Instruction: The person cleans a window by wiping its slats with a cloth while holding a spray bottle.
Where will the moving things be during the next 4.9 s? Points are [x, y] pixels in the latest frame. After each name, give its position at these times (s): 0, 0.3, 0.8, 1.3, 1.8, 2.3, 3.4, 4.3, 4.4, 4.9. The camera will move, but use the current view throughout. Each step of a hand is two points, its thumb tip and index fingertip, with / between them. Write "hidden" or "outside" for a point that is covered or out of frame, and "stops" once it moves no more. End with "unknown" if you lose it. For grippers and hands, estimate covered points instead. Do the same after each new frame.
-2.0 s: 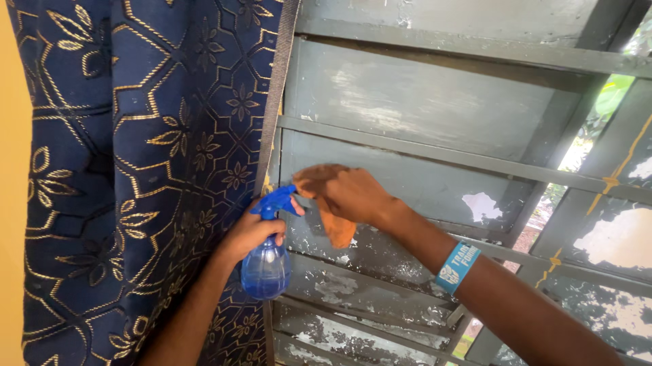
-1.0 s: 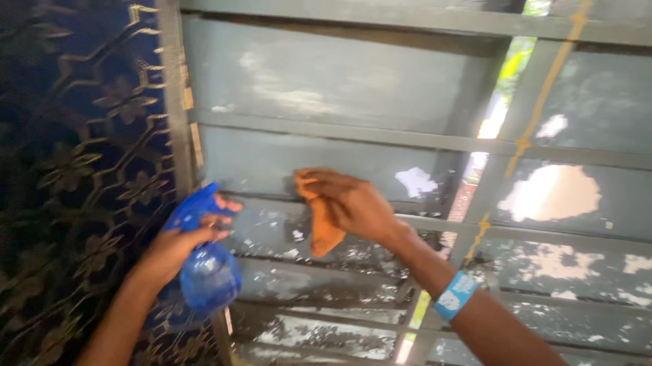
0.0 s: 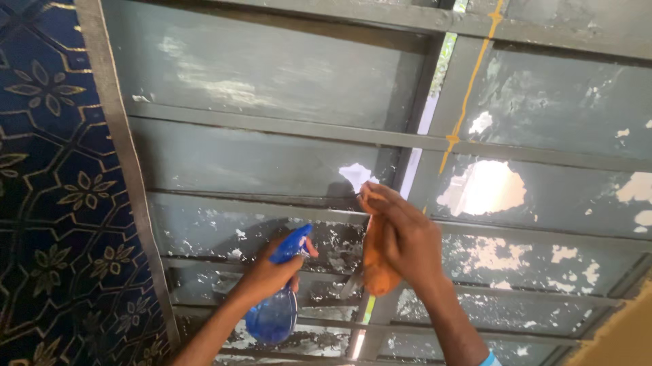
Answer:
blue spray bottle: [275, 298] [280, 288] [290, 286] [300, 287] [303, 289] [286, 290] [243, 292] [226, 296] [222, 297] [208, 294]
orange cloth: [377, 249] [391, 246] [395, 250] [399, 252] [400, 254] [400, 252] [399, 249] [318, 241] [323, 239] [326, 243]
left hand: [302, 256]/[309, 247] [310, 247]/[314, 244] [328, 241]/[328, 242] [339, 243]/[339, 244] [344, 244]/[341, 245] [326, 242]/[322, 242] [279, 240]/[275, 239] [261, 242]/[257, 240] [258, 242]/[255, 240] [240, 237]/[239, 235]
right hand: [389, 218]/[369, 197] [397, 204]/[386, 200] [395, 201]/[379, 197] [397, 202]/[381, 200] [396, 202]/[381, 200] [398, 203]/[381, 200] [397, 202]/[384, 199] [320, 203]/[299, 199] [317, 196]/[299, 194] [324, 199]/[304, 196]

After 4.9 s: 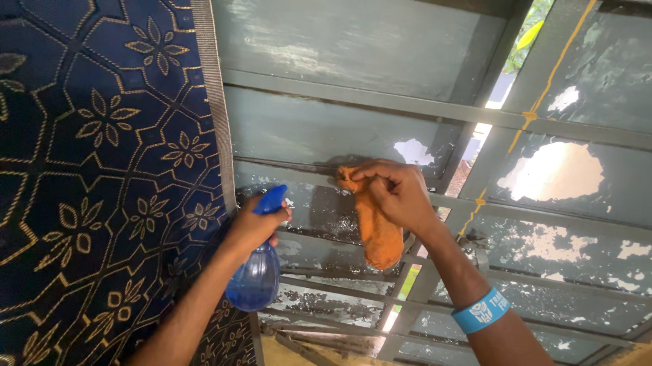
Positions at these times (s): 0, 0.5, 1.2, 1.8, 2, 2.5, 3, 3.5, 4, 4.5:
blue spray bottle: [256, 261] [244, 262] [224, 265] [213, 264] [212, 263] [225, 263] [261, 225] [269, 217] stops
orange cloth: [377, 224] [377, 222] [375, 219] [381, 216] [381, 216] [380, 218] [382, 223] [382, 227] [372, 245] [378, 233]
left hand: [288, 210]/[287, 209] [277, 210]/[272, 210] [254, 209]/[251, 211] [237, 208]/[233, 209] [235, 207]/[233, 206] [252, 206]/[251, 207] [283, 168]/[285, 170] [290, 177]/[301, 168] stops
right hand: [379, 179]/[358, 174] [380, 178]/[359, 173] [378, 176]/[358, 171] [383, 174]/[364, 170] [383, 173]/[365, 170] [382, 175]/[362, 171] [382, 177]/[362, 173] [383, 183]/[363, 178] [400, 212]/[384, 203] [397, 227]/[417, 207]

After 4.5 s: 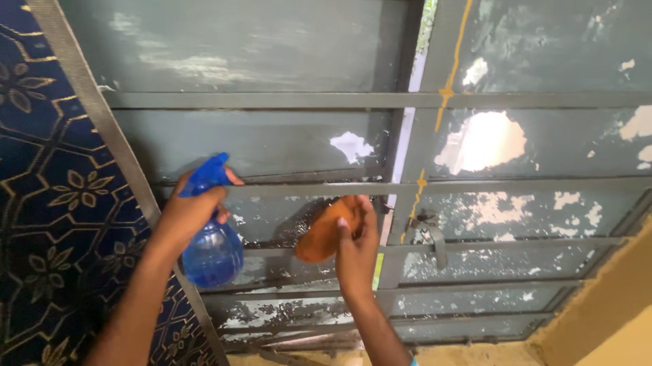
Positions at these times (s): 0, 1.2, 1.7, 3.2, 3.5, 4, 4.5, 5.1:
right hand: [343, 220]/[360, 196] [344, 222]/[353, 196] [356, 221]/[361, 195] [356, 218]/[365, 189] [346, 225]/[354, 196] [354, 217]/[370, 194] [344, 217]/[372, 184] [346, 230]/[357, 192]

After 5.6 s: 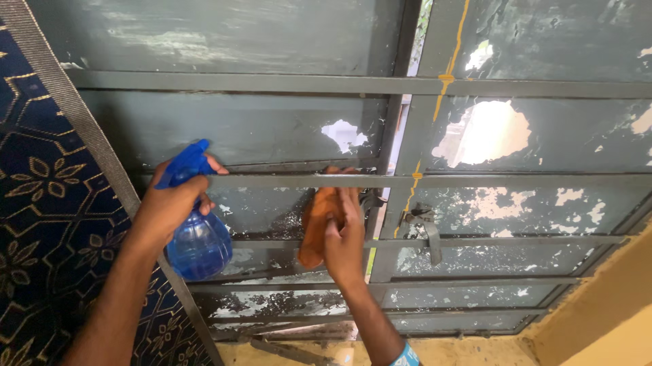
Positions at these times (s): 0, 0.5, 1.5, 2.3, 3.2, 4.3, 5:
orange cloth: [321, 222] [325, 220] [314, 228] [303, 232] [316, 236] [345, 209] [332, 210]
right hand: [336, 222]/[340, 178] [342, 221]/[358, 179] [325, 232]/[338, 187] [307, 229]/[323, 196] [337, 215]/[327, 193] [356, 200]/[387, 185] [339, 193]/[361, 169]

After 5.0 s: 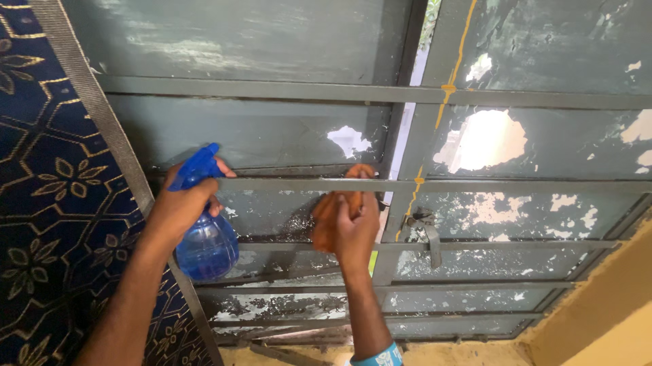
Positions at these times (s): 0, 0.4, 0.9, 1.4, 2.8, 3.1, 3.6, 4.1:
orange cloth: [334, 211] [343, 208] [345, 202] [340, 211] [343, 209] [335, 212] [335, 212] [322, 222]
right hand: [341, 195]/[363, 172] [359, 197]/[386, 178] [357, 187]/[385, 164] [350, 190]/[371, 159] [364, 200]/[382, 180] [355, 205]/[383, 175] [354, 198]/[375, 168] [338, 210]/[356, 189]

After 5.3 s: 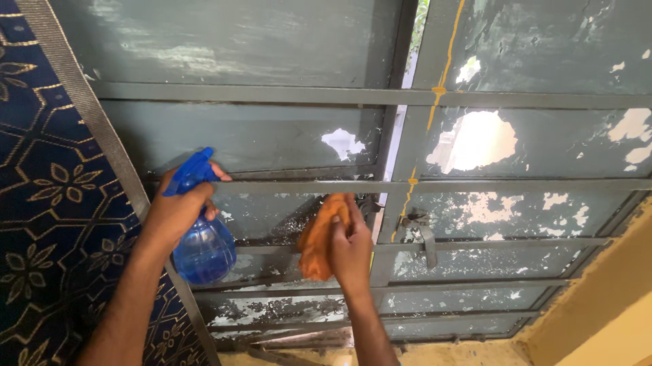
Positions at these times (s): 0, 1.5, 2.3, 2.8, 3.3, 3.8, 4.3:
orange cloth: [323, 235] [324, 235] [323, 228] [316, 227] [298, 230] [283, 241] [275, 237]
right hand: [338, 216]/[352, 190] [331, 216]/[331, 196] [335, 209]/[342, 189] [331, 202]/[341, 183] [310, 210]/[317, 188] [295, 226]/[294, 199] [286, 223]/[285, 197]

